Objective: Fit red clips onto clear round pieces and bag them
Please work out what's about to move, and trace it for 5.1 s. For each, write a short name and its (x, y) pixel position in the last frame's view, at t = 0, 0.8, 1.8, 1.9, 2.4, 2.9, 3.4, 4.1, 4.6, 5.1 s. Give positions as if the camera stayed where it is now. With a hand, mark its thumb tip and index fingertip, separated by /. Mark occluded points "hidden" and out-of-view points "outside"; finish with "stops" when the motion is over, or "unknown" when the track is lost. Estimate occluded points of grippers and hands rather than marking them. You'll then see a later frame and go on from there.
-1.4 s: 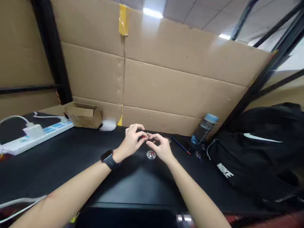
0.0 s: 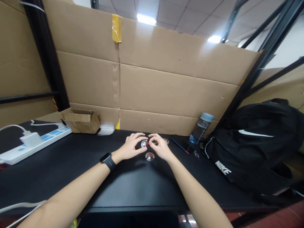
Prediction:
clear round piece: (150, 156) (150, 156) (150, 156) (150, 156) (150, 156) (150, 156) (150, 156) (148, 156) (148, 157) (148, 142)
clear round piece: (144, 144) (151, 144) (151, 145) (151, 146) (152, 145) (160, 154) (159, 156) (160, 156) (159, 156) (150, 141)
small clear zip bag: hidden (107, 131) (107, 128) (107, 129) (112, 129) (144, 143) (153, 144) stops
left hand: (146, 149)/(148, 140) (108, 136)/(107, 135) (103, 128)/(103, 125) (103, 128)/(104, 125) (109, 126)/(110, 124) (140, 138)/(141, 140) (147, 155)/(153, 152) (148, 155)/(150, 155) (148, 153)/(148, 154) (147, 141)/(146, 142)
right hand: (150, 143)/(149, 145) (154, 142)/(154, 144) (155, 142)/(155, 144) (155, 142)/(155, 144) (155, 142)/(155, 144) (161, 150)/(161, 151) (161, 154)/(160, 152) (162, 155)/(161, 155) (162, 154)/(161, 156) (151, 142)/(152, 143)

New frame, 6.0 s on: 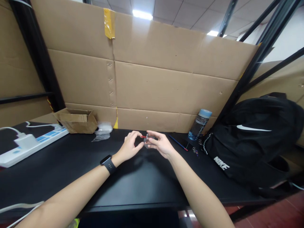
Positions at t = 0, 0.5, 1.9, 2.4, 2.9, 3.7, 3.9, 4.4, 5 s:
clear round piece: (145, 141) (158, 139) (160, 149) (157, 149) (154, 149) (152, 149) (151, 148) (150, 147) hidden
clear round piece: (147, 141) (159, 139) (161, 148) (157, 148) (154, 148) (153, 148) (152, 147) (151, 146) hidden
left hand: (143, 142)/(143, 139) (147, 158)/(150, 151) (151, 162)/(156, 155) (150, 163)/(156, 157) (150, 164)/(156, 157) (150, 164)/(155, 156) (149, 163)/(154, 156) (149, 162)/(153, 157) (144, 147)/(146, 146)
right hand: (149, 139)/(148, 132) (155, 145)/(153, 136) (164, 155)/(156, 147) (159, 155)/(153, 146) (158, 154)/(153, 146) (154, 148)/(152, 141) (155, 146)/(153, 140) (151, 147)/(150, 139) (152, 151)/(152, 145)

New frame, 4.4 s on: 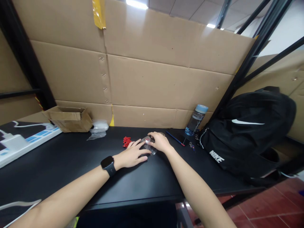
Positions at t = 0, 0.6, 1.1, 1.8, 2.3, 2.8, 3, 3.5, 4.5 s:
small clear zip bag: (149, 145) (147, 143) (145, 139) (148, 147) (145, 145) (148, 144) (147, 144) (147, 144) (134, 131)
left hand: (147, 158)/(151, 153) (142, 143)/(143, 143) (141, 141)/(140, 134) (146, 148)/(147, 146) (140, 147)/(145, 141) (141, 144)/(145, 138) (141, 144)/(145, 138) (141, 144)/(145, 138) (130, 132)/(130, 125)
right hand: (149, 143)/(148, 136) (150, 148)/(149, 141) (150, 140)/(151, 136) (152, 148)/(150, 147) (149, 151)/(150, 150) (152, 147)/(149, 143) (154, 147)/(149, 144) (152, 147)/(149, 143) (149, 139)/(147, 129)

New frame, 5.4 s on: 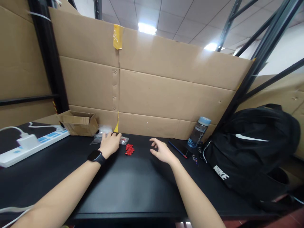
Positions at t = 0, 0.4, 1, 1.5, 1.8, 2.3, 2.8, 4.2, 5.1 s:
clear round piece: (163, 145) (163, 145) (163, 145) (162, 144) (162, 144) (163, 143) (163, 144) (153, 141) (144, 144)
left hand: (117, 141)/(121, 137) (119, 145)/(124, 141) (122, 142)/(126, 138) (126, 146)/(125, 147) (125, 148)/(125, 149) (125, 149)/(125, 149) (123, 148)/(122, 149) (140, 144)/(140, 145) (141, 143)/(141, 145)
right hand: (152, 151)/(150, 141) (152, 151)/(150, 143) (159, 148)/(158, 142) (161, 147)/(161, 140) (162, 147)/(161, 141) (162, 147)/(161, 142) (162, 147)/(161, 141) (149, 147)/(150, 138) (140, 151)/(145, 142)

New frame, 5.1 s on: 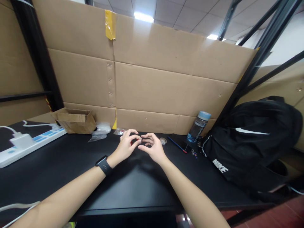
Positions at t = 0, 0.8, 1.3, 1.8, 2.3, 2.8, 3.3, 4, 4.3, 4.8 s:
clear round piece: (143, 141) (141, 142) (138, 158) (144, 146) (145, 142) (143, 142) stops
small red clip: (141, 140) (140, 141) (135, 135) (139, 143) (143, 142) (142, 142) (141, 142) (142, 141) (141, 140) (144, 141)
left hand: (140, 140)/(141, 141) (141, 140)/(141, 141) (135, 135)/(135, 136) (139, 142)/(139, 143) (142, 142)/(142, 143) stops
right hand: (139, 148)/(144, 139) (142, 143)/(141, 143) (139, 163)/(137, 152) (144, 152)/(143, 142) (141, 149)/(148, 134) (140, 149)/(147, 135) (139, 148)/(144, 143) (140, 147)/(143, 142) (142, 145)/(143, 142) (144, 143)/(145, 140)

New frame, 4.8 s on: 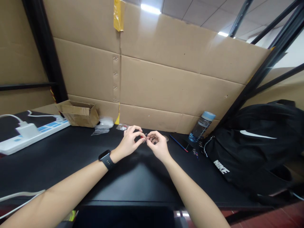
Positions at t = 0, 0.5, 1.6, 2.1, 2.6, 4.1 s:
clear round piece: (145, 139) (144, 142) (150, 144) (150, 149) stops
small clear zip bag: (100, 130) (100, 130) hidden hidden (147, 137) (149, 139)
small red clip: (147, 137) (147, 141) (152, 143) (152, 146) stops
left hand: (144, 138)/(144, 138) (145, 145)/(146, 140) (113, 136)/(113, 132) (103, 128)/(99, 128) (141, 143)/(143, 142) (128, 147)/(128, 144)
right hand: (147, 140)/(148, 137) (149, 140)/(150, 135) (154, 143)/(152, 136) (152, 146)/(151, 141) (163, 143)/(162, 137) (164, 141)/(165, 135)

